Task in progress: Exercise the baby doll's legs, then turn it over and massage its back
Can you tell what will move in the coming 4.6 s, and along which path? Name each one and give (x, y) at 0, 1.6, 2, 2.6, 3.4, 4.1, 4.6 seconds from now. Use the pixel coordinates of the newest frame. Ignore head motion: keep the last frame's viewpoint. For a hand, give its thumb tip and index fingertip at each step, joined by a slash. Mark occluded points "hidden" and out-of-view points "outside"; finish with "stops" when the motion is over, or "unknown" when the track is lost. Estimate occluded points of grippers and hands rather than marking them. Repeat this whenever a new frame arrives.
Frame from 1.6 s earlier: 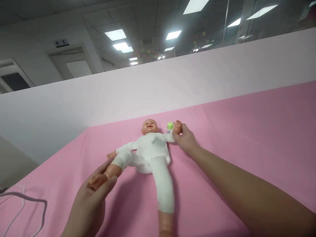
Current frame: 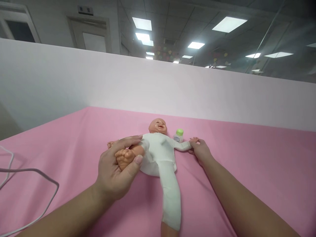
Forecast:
left hand: (141, 154)/(141, 142) (152, 151)/(148, 139) (148, 153)/(144, 138) (141, 190)/(147, 175) outside/(161, 221) (147, 161)/(148, 148) (150, 161)/(151, 148)
right hand: (189, 141)/(194, 139) (170, 150)/(165, 143) (171, 148)/(169, 144) (191, 140)/(195, 137) (189, 142)/(193, 138) (171, 149)/(167, 144) (171, 150)/(166, 143)

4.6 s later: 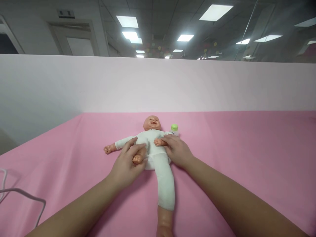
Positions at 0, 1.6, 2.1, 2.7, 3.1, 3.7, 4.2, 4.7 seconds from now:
left hand: (145, 159)/(146, 146) (145, 206)/(142, 207) (136, 172)/(130, 177) (145, 159)/(145, 146) (144, 162)/(147, 151) (139, 189)/(152, 180) (154, 222)/(152, 215) (154, 218)/(148, 212)

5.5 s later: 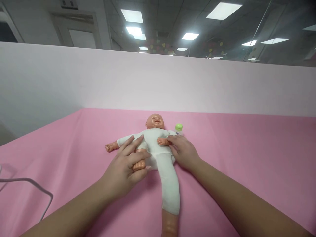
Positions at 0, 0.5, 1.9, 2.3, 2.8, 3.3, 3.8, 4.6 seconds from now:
left hand: (148, 167)/(150, 158) (151, 162)/(153, 152) (168, 222)/(163, 218) (170, 220)/(169, 216) (150, 173)/(153, 164) (141, 161)/(140, 137) (140, 161)/(142, 139) (148, 199)/(163, 174)
right hand: (172, 145)/(165, 141) (171, 147)/(167, 142) (188, 138)/(190, 138) (187, 139)/(191, 140) (181, 138)/(185, 127) (171, 148)/(163, 141) (170, 146)/(165, 139) (190, 132)/(192, 129)

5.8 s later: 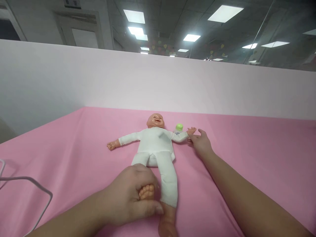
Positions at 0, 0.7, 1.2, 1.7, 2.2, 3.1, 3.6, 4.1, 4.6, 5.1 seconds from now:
left hand: (162, 208)/(152, 197) (145, 164)/(151, 156) (146, 165)/(152, 145) (148, 168)/(155, 154) (157, 215)/(167, 199) (122, 144)/(117, 136) (120, 144)/(115, 138) (133, 124)/(131, 128) (131, 127)/(130, 129) (135, 125)/(131, 126)
right hand: (189, 134)/(199, 130) (173, 143)/(169, 135) (171, 147)/(164, 138) (171, 146)/(167, 136) (181, 137)/(180, 132) (176, 151)/(173, 150) (154, 215)/(164, 198) (151, 217)/(164, 199) (158, 206)/(163, 204) (153, 204)/(150, 195)

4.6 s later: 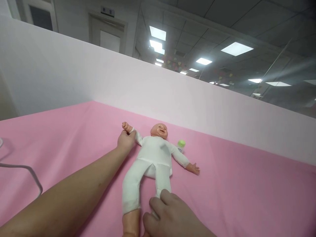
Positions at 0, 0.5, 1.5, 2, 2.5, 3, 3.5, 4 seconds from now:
left hand: (134, 132)/(131, 134) (138, 131)/(135, 131) (156, 148)/(157, 138) (142, 131)/(140, 135) (135, 127)/(135, 132) (135, 128)/(137, 133) unknown
right hand: (147, 228)/(153, 226) (145, 225)/(144, 213) (164, 167)/(165, 155) (164, 213)/(163, 212) outside/(171, 233) outside/(159, 232) unknown

